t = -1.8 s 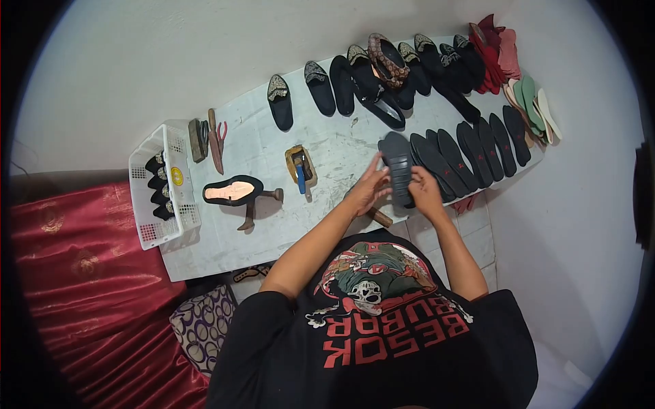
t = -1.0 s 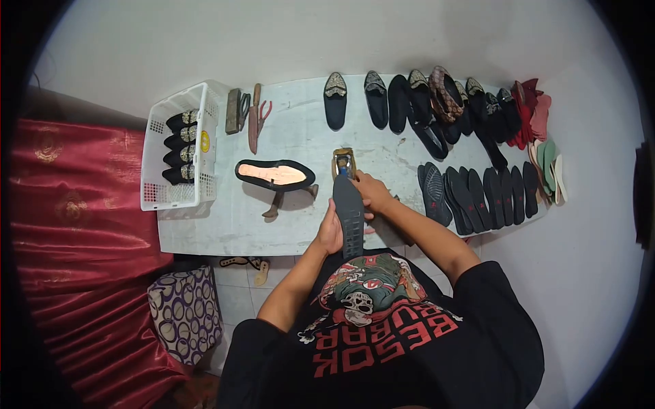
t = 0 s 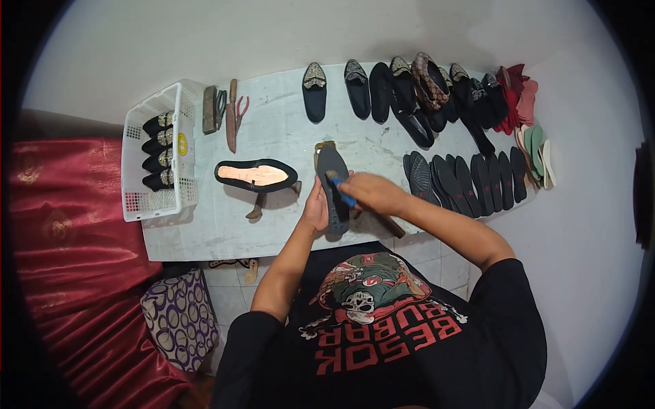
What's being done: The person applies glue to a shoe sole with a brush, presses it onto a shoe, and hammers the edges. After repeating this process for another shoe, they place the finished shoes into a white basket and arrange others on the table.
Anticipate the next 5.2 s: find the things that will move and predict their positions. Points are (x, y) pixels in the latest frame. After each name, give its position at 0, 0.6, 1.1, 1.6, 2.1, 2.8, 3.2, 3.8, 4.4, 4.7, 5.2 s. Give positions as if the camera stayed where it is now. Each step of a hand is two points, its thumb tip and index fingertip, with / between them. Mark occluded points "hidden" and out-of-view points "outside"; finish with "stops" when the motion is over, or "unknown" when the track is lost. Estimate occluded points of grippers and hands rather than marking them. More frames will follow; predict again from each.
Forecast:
black rubber shoe sole: (334, 188) (348, 198) (343, 190) (343, 189) (321, 217) (324, 204) (335, 186) (344, 173) (341, 186) (337, 209) (325, 231)
blue-handled glue brush: (342, 189) (347, 138) (345, 216) (355, 164) (334, 140) (340, 156) (358, 234) (359, 240) (359, 243) (344, 148) (333, 169)
left hand: (317, 177)/(344, 173) (330, 183)/(359, 179) (324, 178)/(351, 176) (326, 174)/(356, 173) (307, 209)/(329, 199) (307, 198)/(330, 197) (317, 182)/(342, 180) (323, 168)/(351, 167) (322, 180)/(347, 178) (319, 203)/(344, 202) (307, 228)/(329, 223)
right hand: (355, 204)/(341, 187) (348, 149)/(345, 138) (350, 227)/(342, 212) (362, 174)/(349, 157) (329, 145)/(331, 140) (340, 163)/(337, 149) (366, 242)/(351, 229) (372, 252)/(357, 237) (370, 256)/(352, 243) (341, 156)/(341, 145) (346, 181)/(334, 173)

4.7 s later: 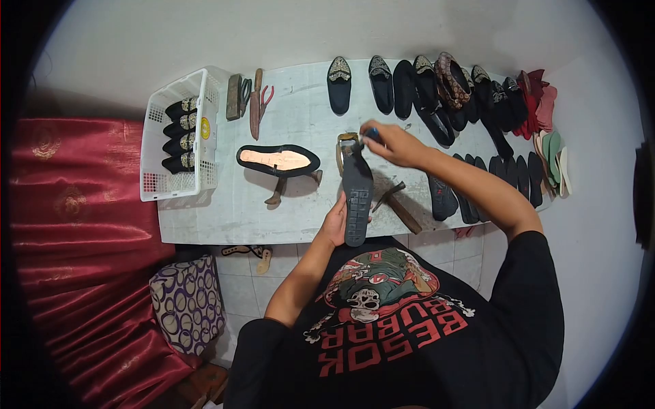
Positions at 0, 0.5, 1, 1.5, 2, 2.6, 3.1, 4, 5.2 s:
black rubber shoe sole: (357, 198) (342, 220) (373, 222) (335, 207) (288, 165) (277, 159) stops
blue-handled glue brush: (367, 137) (354, 160) stops
left hand: (339, 191)/(364, 192) (325, 216)/(348, 213) (362, 213)/(378, 211) (307, 226)/(322, 203) (265, 185)/(264, 149) (251, 174)/(252, 140) (240, 168)/(241, 143) (238, 167)/(241, 145) (234, 144)/(245, 136)
right hand: (365, 144)/(365, 134) (367, 172)/(356, 163) (376, 173)/(380, 198) (365, 202)/(363, 193) (321, 187)/(324, 170) (303, 176)/(303, 162) (296, 177)/(299, 157) (292, 175)/(294, 156) (292, 179)/(280, 159)

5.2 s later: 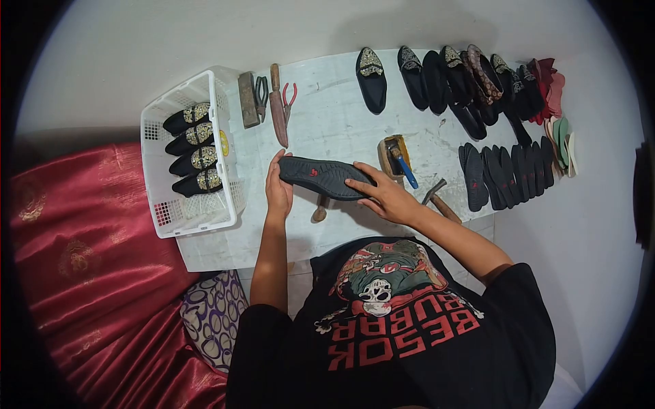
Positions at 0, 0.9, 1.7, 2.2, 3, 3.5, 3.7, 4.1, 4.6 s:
wooden-handled hammer: (441, 203) (441, 203) (440, 204) (441, 202) (448, 213) (447, 256) (448, 230) (375, 158) (361, 160)
left hand: (273, 163)/(282, 150) (307, 196)/(329, 199) (296, 200)/(309, 179) (321, 204)/(345, 179) (272, 162)/(293, 147) (269, 162)/(291, 149) (273, 172)/(294, 156) (290, 162)/(278, 155) (326, 194)/(351, 195)
right hand: (362, 202)/(348, 182) (440, 227)/(453, 207) (454, 227)/(457, 212) (455, 221)/(459, 203) (449, 230)/(456, 220) (441, 278)/(444, 278) (426, 250)/(425, 228) (356, 181)/(356, 161) (355, 188)/(355, 169)

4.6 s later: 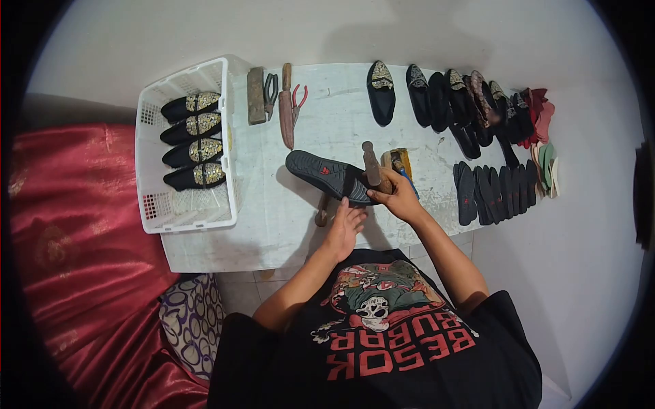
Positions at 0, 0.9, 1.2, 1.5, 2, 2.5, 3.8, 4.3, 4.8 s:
black rubber shoe sole: (332, 175) (330, 173) (328, 175) (332, 178) (334, 178) (333, 176) (328, 174) (323, 174) (318, 172)
wooden-handled hammer: (374, 169) (360, 172) (366, 173) (394, 156) (422, 121) (384, 177) (361, 181) (340, 175) (321, 169)
left hand: (339, 199)/(358, 203) (329, 189)/(348, 165) (343, 185)/(350, 168) (340, 183)/(351, 168) (325, 202)/(350, 169) (324, 194)/(345, 168) (325, 195)/(349, 167) (326, 193)/(346, 166) (327, 193)/(343, 167)
right hand: (369, 195)/(370, 177) (367, 195)/(362, 168) (369, 195)/(363, 170) (394, 177)/(387, 160) (423, 153)/(425, 123) (396, 194)/(389, 172) (375, 196)/(376, 179) (353, 192)/(357, 176) (333, 184)/(334, 169)

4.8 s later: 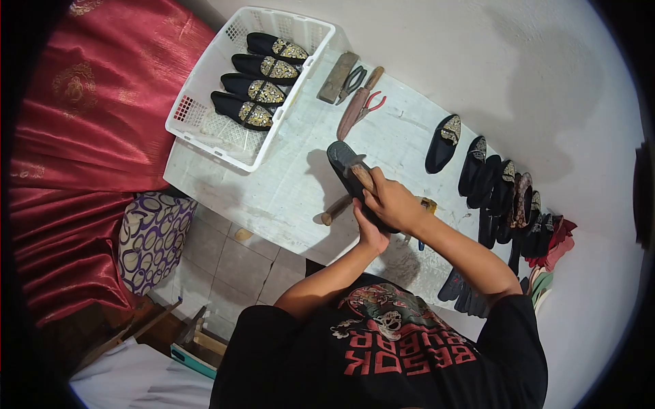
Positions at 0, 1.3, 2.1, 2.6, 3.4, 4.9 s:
black rubber shoe sole: (354, 176) (357, 178) (367, 186) stops
black loafer with gold-patterned toe: (354, 185) (355, 184) (364, 192) stops
wooden-handled hammer: (362, 175) (364, 163) (393, 163) (419, 217) (412, 225) (438, 268)
left hand: (351, 199)/(378, 186) (335, 151)/(342, 143) (333, 146)/(344, 140) (335, 147)/(346, 141) (370, 186)/(334, 156) (371, 186)/(349, 154)
right hand: (366, 194)/(374, 181) (362, 178)/(373, 169) (387, 175)/(398, 165) (413, 229)/(425, 216) (412, 242)/(421, 232) (439, 280)/(448, 270)

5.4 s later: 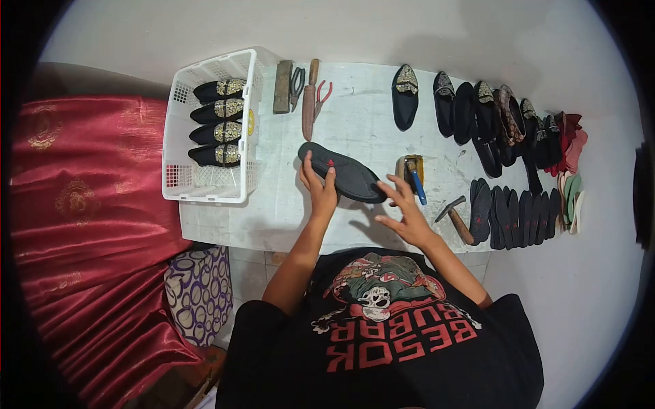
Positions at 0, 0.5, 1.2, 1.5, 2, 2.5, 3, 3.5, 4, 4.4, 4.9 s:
black rubber shoe sole: (342, 171) (337, 169) (365, 187) (380, 195) (421, 207) hidden hidden hidden hidden hidden hidden
black loafer with gold-patterned toe: (342, 178) (336, 175) (364, 194) (379, 202) (418, 217) (449, 250) (372, 262) (272, 232) (206, 165) (215, 175) (219, 179)
left hand: (331, 169)/(310, 153) (307, 154)/(304, 134) (335, 185)/(332, 152) (348, 195)/(347, 158) (390, 207)/(389, 179) (428, 231)/(429, 219) (325, 254)/(337, 250) (220, 225)/(227, 216) (176, 154)/(187, 155) (193, 162)/(200, 162) (199, 176)/(204, 178)
right hand: (378, 218)/(378, 189) (357, 205)/(355, 182) (389, 223)/(387, 201) (402, 231)/(403, 211) (448, 242)/(450, 222) (484, 254)/(470, 257) (407, 248)/(397, 254) (318, 218)/(310, 223) (225, 160)/(226, 155) (223, 188)/(234, 161) (235, 189)/(235, 164)

